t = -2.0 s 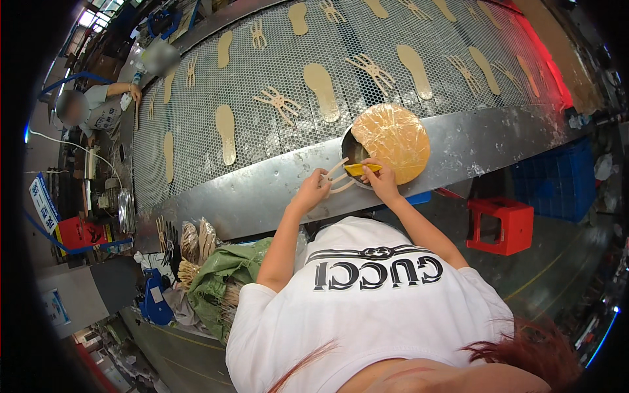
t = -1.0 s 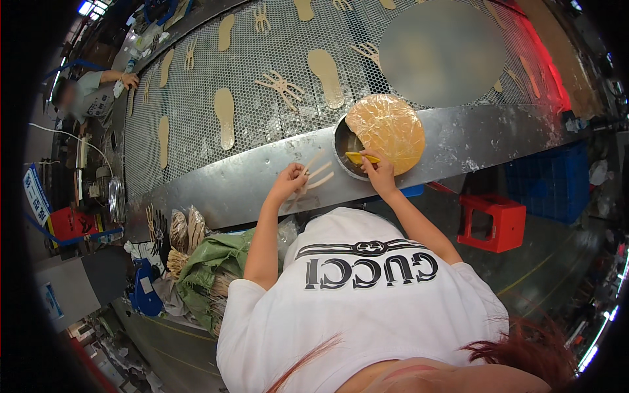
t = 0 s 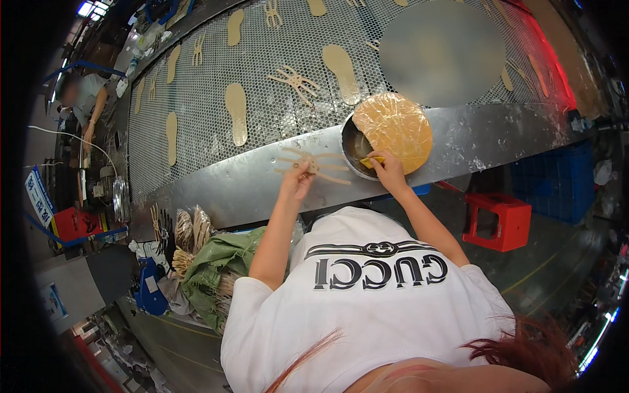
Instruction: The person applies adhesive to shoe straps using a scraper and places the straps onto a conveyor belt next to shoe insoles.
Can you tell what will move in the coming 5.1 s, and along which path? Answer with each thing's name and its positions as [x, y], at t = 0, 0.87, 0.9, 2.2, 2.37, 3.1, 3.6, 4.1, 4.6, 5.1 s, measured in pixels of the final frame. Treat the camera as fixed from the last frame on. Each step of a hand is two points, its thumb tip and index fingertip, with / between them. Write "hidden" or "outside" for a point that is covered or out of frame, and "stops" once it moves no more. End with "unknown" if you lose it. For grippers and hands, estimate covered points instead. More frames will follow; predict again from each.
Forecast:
yellow glue scraper: [371, 161] [359, 162] [357, 161] [355, 166] [356, 164] [353, 164] [361, 150] [362, 149] [358, 152] [356, 152]
beige multi-strip shoe strap: [310, 165] [304, 172] [303, 172] [248, 159] [182, 125] [163, 146] stops
left hand: [305, 163]/[304, 157] [303, 172]/[300, 167] [303, 172]/[300, 167] [256, 148]/[258, 146] [202, 123]/[205, 122] [292, 185]/[263, 160] [244, 227]/[225, 219] [232, 270]/[218, 274] [230, 279]/[209, 295] [230, 278]/[213, 295]
right hand: [373, 160]/[372, 156] [361, 164]/[358, 160] [359, 163]/[357, 159] [357, 161]/[355, 159] [358, 159]/[356, 157] [355, 158]/[353, 155] [363, 141]/[362, 139] [362, 140]/[362, 140] stops

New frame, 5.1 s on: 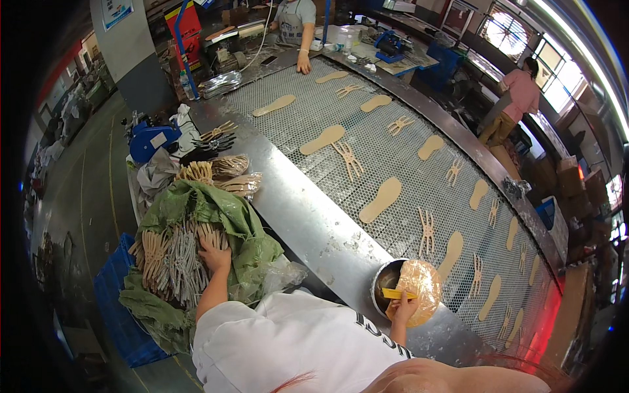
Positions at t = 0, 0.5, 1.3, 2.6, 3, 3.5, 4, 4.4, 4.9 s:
yellow glue scraper: [398, 294] [398, 294] [397, 293] [397, 294] [398, 293] [398, 292] [395, 289] [391, 286] [389, 283]
bunch of silver shoe straps: hidden hidden [201, 218] [308, 229] [302, 223] stops
left hand: [229, 249]/[202, 237] [223, 242]/[206, 243] [237, 220]/[236, 208] [321, 259]/[329, 226] [319, 258]/[328, 224] [317, 255]/[326, 222] unknown

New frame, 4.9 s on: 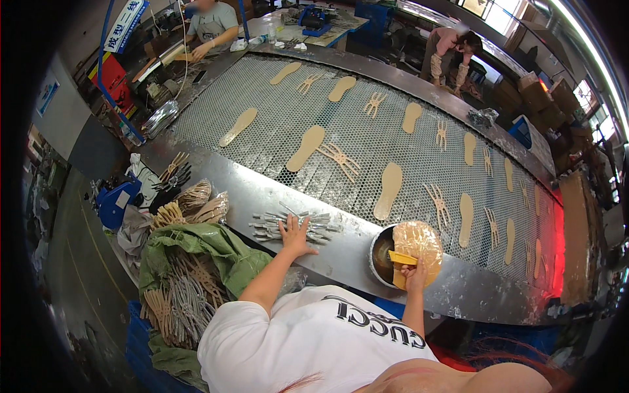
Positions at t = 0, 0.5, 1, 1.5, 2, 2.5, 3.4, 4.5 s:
yellow glue scraper: [403, 258] [399, 256] [396, 254] [392, 253] [388, 252] [384, 250] [383, 248] [382, 240]
right hand: [422, 257]/[413, 256] [418, 255]/[410, 253] [413, 254]/[405, 252] [411, 253]/[402, 250] [407, 252]/[398, 250] [403, 250]/[395, 248] [401, 247]/[393, 245] [387, 240]/[384, 238]

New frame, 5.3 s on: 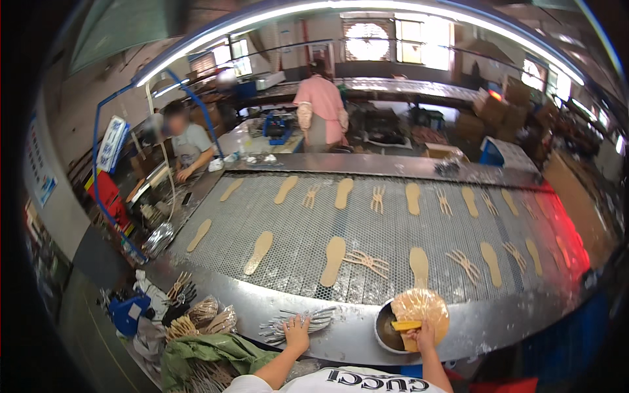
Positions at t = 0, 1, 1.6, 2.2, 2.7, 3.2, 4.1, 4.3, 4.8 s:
yellow glue scraper: [407, 325] [398, 326] [397, 325] [398, 325] [396, 324] [395, 324] [392, 323] [391, 324] [387, 321]
silver shoe strap with beige backing: hidden hidden hidden hidden hidden [306, 309] [275, 306] stops
left hand: [307, 331]/[308, 319] [297, 328]/[297, 319] [294, 317]/[292, 316] [296, 325]/[293, 314] [304, 327]/[309, 319] [303, 315]/[304, 315] [276, 303]/[281, 302] [266, 304]/[273, 301] [262, 302]/[261, 294]
right hand: [426, 319]/[416, 321] [417, 320]/[408, 321] [415, 319]/[407, 320] [415, 320]/[407, 320] [414, 320]/[405, 320] [412, 320]/[404, 320] [409, 318]/[401, 318] [409, 319]/[401, 318] [400, 323]/[399, 318]

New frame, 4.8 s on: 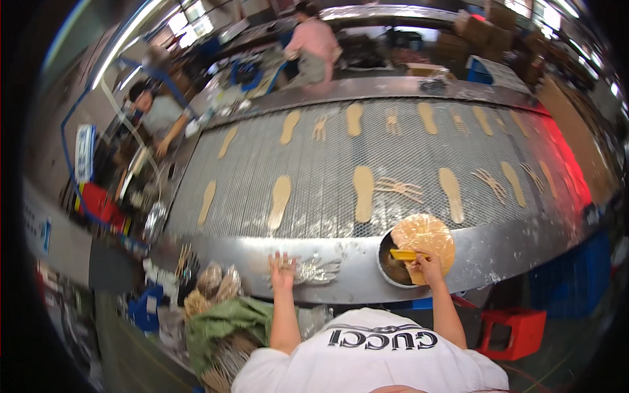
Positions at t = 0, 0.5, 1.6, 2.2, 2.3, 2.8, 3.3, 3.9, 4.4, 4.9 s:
yellow glue scraper: [404, 254] [398, 260] [395, 264] [384, 266] [383, 266] [382, 262] [374, 267] [373, 267] [379, 261] [379, 265]
silver shoe strap with beige backing: [284, 265] [339, 258] [342, 268] [345, 273] [342, 274] [346, 274] [332, 276] [328, 266] stops
left hand: [272, 262]/[269, 254] [332, 259]/[333, 258] [346, 277]/[343, 272] [350, 282]/[343, 278] [346, 283]/[340, 279] [352, 283]/[346, 279] [336, 284]/[333, 281] [329, 268]/[326, 263] stops
right hand: [418, 255]/[415, 249] [405, 261]/[404, 256] [401, 265]/[400, 261] [394, 264]/[393, 260] [393, 264]/[392, 260] [391, 261]/[390, 258] [384, 265]/[383, 262] [381, 266]/[379, 263] [382, 263]/[384, 257] [380, 268]/[385, 261]

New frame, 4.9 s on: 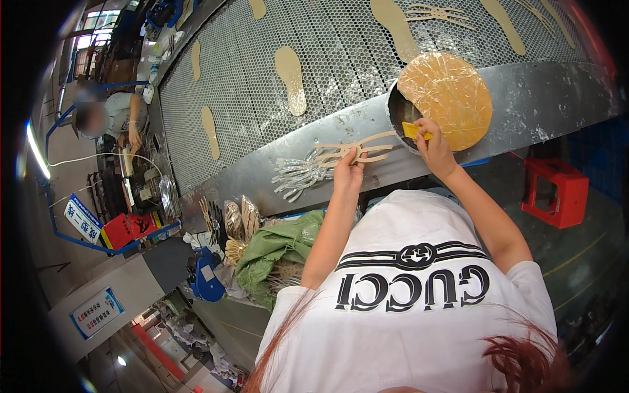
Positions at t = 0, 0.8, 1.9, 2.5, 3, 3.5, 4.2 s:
yellow glue scraper: [416, 131] [407, 132] [409, 133] [441, 124] [438, 121] [441, 122] [433, 128]
silver shoe strap with beige backing: [354, 151] [357, 143] [357, 137] [341, 38] [368, 28] stops
left hand: [353, 148]/[348, 144] [357, 141]/[352, 137] [357, 134]/[351, 130] [323, 49]/[319, 50] [337, 173]/[317, 157] [321, 176]/[322, 157] [310, 160]/[311, 155]
right hand: [418, 135]/[423, 124] [414, 138]/[418, 128] [417, 133]/[419, 125] [451, 118]/[452, 115] [445, 116]/[446, 110] [443, 119]/[442, 112] [437, 127]/[435, 122]

